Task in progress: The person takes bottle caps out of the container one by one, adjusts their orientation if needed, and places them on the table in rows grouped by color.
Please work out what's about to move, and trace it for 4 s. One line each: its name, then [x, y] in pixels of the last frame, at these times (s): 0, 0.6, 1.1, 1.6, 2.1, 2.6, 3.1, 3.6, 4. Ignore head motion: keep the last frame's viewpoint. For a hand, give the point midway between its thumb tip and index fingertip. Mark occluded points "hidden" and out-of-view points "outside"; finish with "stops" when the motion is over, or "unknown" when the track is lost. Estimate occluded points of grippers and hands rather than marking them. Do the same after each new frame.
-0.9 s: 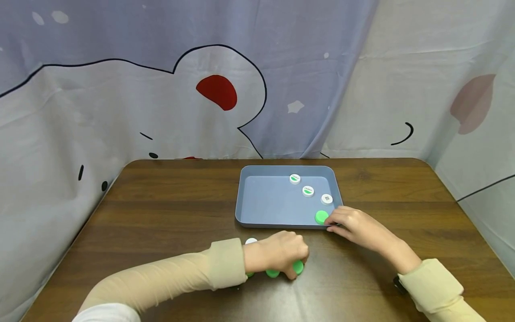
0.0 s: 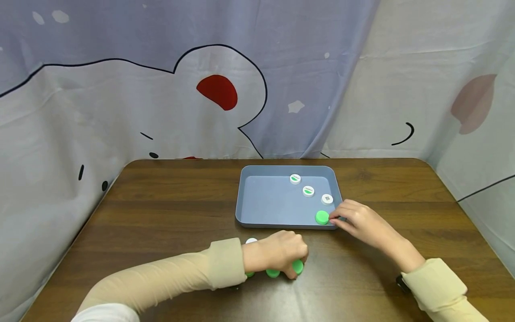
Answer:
right hand: [327, 220] [334, 197] [339, 184] [338, 187] stops

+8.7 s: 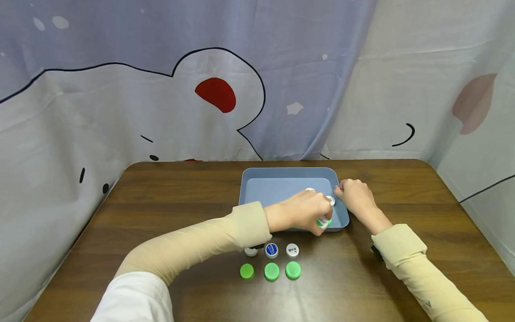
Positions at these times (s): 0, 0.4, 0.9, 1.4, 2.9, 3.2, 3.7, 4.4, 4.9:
white cap with green logo: [322, 223] [319, 236] [315, 248] [313, 251] stops
left hand: [317, 225] [315, 236] [309, 248] [308, 250] [323, 216] [320, 213] [322, 218] [321, 219] [321, 213]

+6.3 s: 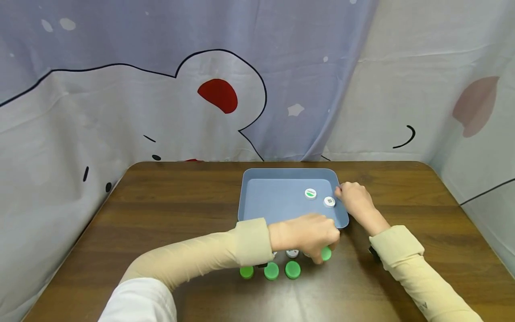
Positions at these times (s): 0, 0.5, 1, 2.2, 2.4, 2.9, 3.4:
green bottle cap: [326, 254] [318, 272] stops
left hand: [318, 253] [310, 271] [310, 274] [322, 221] [320, 214] [312, 197] [310, 193]

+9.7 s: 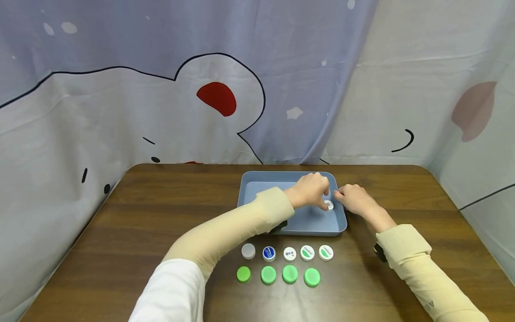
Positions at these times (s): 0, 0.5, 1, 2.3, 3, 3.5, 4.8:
white cap with dark mark: [328, 205] [329, 205] [329, 205] [326, 204] [334, 208] [352, 233] hidden
left hand: [323, 201] [323, 202] [325, 202] [321, 202] [327, 208] [344, 231] unknown

